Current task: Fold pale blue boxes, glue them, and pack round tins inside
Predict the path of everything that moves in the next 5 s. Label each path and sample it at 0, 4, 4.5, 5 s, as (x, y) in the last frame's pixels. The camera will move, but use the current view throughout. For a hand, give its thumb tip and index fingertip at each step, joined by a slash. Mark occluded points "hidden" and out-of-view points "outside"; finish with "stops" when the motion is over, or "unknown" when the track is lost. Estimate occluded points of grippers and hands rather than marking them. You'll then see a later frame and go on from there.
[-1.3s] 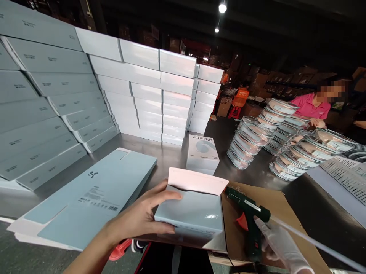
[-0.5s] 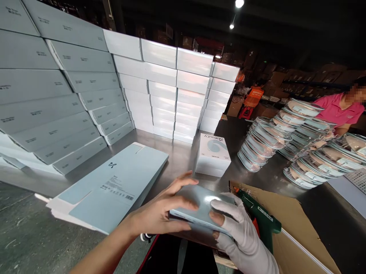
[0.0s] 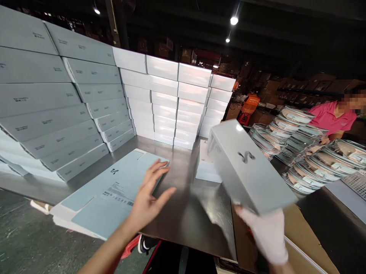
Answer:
green hot glue gun: hidden (289, 253) (287, 257) (285, 261)
pale blue box: (249, 167) (218, 149) stops
pale blue box: (114, 190) (197, 255) (193, 259) (194, 265)
left hand: (172, 185)/(171, 170) (182, 264)/(186, 236) outside/(193, 242) (175, 273)/(181, 238)
right hand: (234, 194)/(244, 179) outside/(251, 263) unknown

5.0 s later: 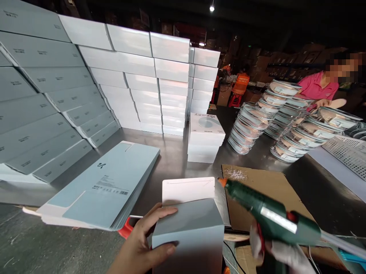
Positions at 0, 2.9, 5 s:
green hot glue gun: (269, 215) (267, 204) (227, 194)
pale blue box: (189, 232) (200, 198) (198, 191)
left hand: (172, 242)/(176, 213) (179, 202)/(180, 171) (198, 191)/(197, 172)

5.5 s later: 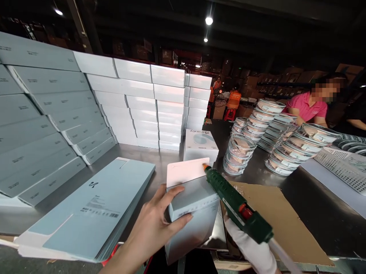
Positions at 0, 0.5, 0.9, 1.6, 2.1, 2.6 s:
green hot glue gun: (237, 204) (248, 206) (236, 208) stops
pale blue box: (192, 209) (187, 212) (186, 212) (182, 213) (202, 133) (204, 135)
pale blue box: (94, 205) (94, 205) (94, 205) (94, 205) (94, 205) (97, 193)
left hand: (184, 210)/(185, 190) (168, 229)/(176, 200) (167, 225)/(161, 195) (155, 202)/(156, 190) (111, 178)/(107, 172) (87, 178)/(63, 180)
right hand: (234, 216)/(227, 221) (254, 206)/(255, 213) (211, 225)/(218, 191) (209, 237)/(223, 196) (208, 149)/(206, 131) (203, 178)/(203, 166)

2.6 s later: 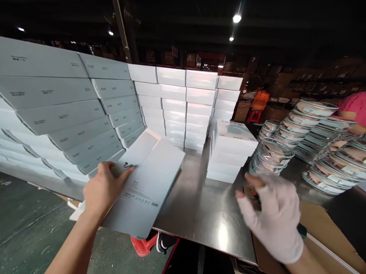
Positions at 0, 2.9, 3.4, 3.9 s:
green hot glue gun: (300, 230) (243, 261) (268, 244) (288, 230)
pale blue box: (143, 183) (214, 256) (216, 256) (217, 269)
left hand: (134, 168)/(118, 167) (206, 273)/(215, 236) (198, 266)/(198, 232) outside/(197, 244)
right hand: (240, 184)/(242, 172) (254, 265)/(244, 250) unknown

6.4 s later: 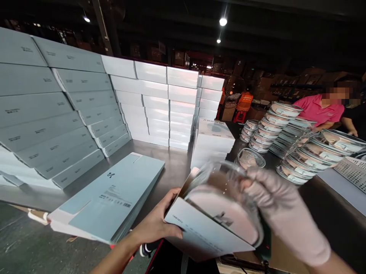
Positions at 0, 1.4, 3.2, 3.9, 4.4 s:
green hot glue gun: hidden (277, 214) (257, 216) stops
pale blue box: (206, 228) (191, 212) (193, 213) (187, 211) (246, 153)
left hand: (183, 239)/(185, 192) (178, 220)/(183, 196) (177, 230)/(185, 203) (178, 224)/(182, 213) (162, 194)/(163, 181)
right hand: (242, 178)/(242, 176) (282, 226)/(269, 233) (230, 230)/(243, 183) (213, 229)/(207, 212) (240, 173)/(259, 148)

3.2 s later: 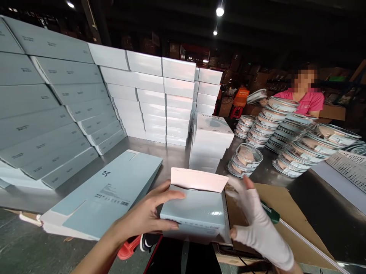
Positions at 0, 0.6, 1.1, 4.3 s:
pale blue box: (194, 209) (188, 208) (250, 148) (221, 120)
pale blue box: (106, 194) (106, 194) (106, 194) (191, 235)
left hand: (178, 226)/(186, 199) (179, 220)/(184, 209) (162, 191)/(162, 177) (173, 251)/(177, 222)
right hand: (231, 224)/(244, 178) (214, 223)/(208, 208) (242, 168)/(262, 143) (261, 223)/(271, 231)

